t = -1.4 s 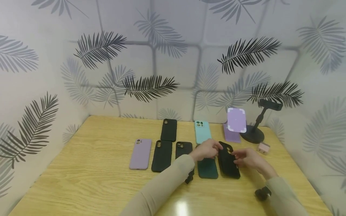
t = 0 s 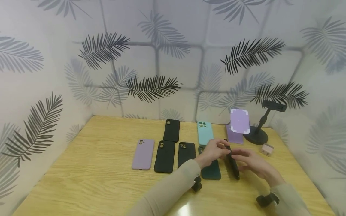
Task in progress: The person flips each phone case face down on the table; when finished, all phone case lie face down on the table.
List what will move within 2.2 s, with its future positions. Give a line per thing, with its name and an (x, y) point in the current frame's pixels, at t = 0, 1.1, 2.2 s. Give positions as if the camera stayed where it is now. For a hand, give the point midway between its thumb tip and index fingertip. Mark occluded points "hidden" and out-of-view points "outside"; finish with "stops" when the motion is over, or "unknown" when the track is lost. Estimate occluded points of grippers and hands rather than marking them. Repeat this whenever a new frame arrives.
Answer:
right hand: (227, 150) (234, 146) (235, 156)

